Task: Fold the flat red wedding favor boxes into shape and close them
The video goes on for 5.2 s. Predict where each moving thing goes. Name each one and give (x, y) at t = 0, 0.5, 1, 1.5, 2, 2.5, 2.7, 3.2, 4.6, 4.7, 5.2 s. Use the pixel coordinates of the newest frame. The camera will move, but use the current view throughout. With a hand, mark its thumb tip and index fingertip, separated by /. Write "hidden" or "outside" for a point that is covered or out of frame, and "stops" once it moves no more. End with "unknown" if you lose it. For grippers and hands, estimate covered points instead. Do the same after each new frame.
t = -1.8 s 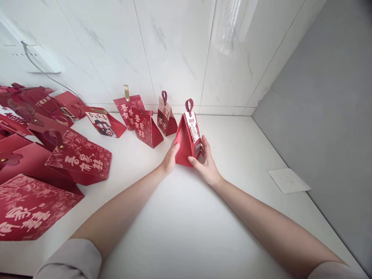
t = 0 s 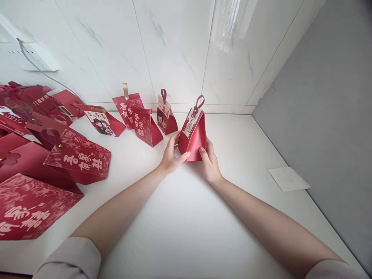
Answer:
red favor box with window and white card: (193, 138) (195, 140) (197, 141) (190, 137) (202, 135) (199, 136) (199, 137) (190, 138) stops
left hand: (190, 153)/(182, 132) (192, 156)/(184, 132) (190, 155)/(183, 133) (181, 143)/(186, 136) (190, 150)/(186, 135) (184, 145)/(186, 137) (183, 144)/(185, 137) (178, 141)/(184, 150) (174, 138)/(179, 136) stops

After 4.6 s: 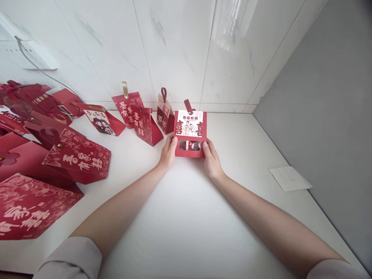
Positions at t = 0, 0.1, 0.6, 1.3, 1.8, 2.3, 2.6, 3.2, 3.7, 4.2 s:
red favor box with window and white card: (190, 135) (190, 135) (190, 135) (193, 135) (193, 135) (193, 134) (193, 134) (194, 139) (186, 144) (186, 153)
left hand: (175, 137)/(179, 135) (175, 137)/(179, 136) (174, 137)/(179, 136) (179, 143)/(175, 129) (182, 141)/(182, 134) (182, 141)/(182, 135) unknown
right hand: (206, 142)/(200, 136) (206, 142)/(200, 137) (205, 142)/(199, 139) (204, 144)/(209, 131) (201, 144)/(205, 131) (201, 144)/(204, 132) (201, 144)/(204, 132) (203, 145)/(206, 133) (201, 148)/(203, 136) (184, 163)/(198, 140)

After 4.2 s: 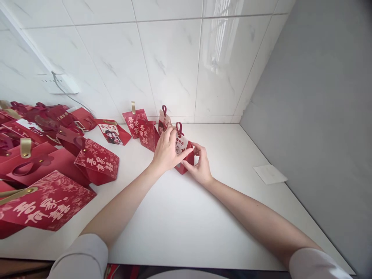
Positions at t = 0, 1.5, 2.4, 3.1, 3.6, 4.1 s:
red favor box with window and white card: (183, 153) (186, 164) stops
left hand: (191, 150)/(179, 129) (178, 148)/(185, 146) (190, 161)/(186, 151) (191, 161)/(184, 151) (188, 160)/(187, 147) (188, 160)/(183, 154)
right hand: (182, 161)/(192, 143) (200, 148)/(197, 151) (207, 149)/(189, 149) (204, 152)/(196, 143) (196, 141)/(191, 138) (196, 147)/(195, 150)

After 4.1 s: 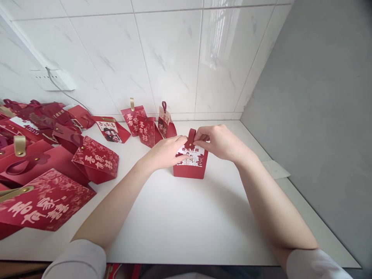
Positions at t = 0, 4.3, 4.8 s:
right hand: (198, 143)/(198, 146) (194, 163)/(190, 164) (190, 161)/(187, 163)

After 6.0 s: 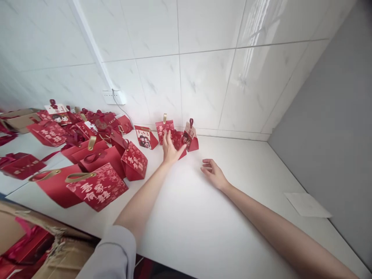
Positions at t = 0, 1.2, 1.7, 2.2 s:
red favor box with cartoon couple and cream flap: (190, 139) (213, 165) (206, 165) (205, 167)
left hand: (185, 144)/(170, 128) (199, 153)/(196, 144) (200, 155)/(200, 157) (207, 152)/(206, 158)
right hand: (202, 167)/(203, 162) (221, 155)/(218, 150) (211, 164)/(212, 153) (210, 165)/(209, 156)

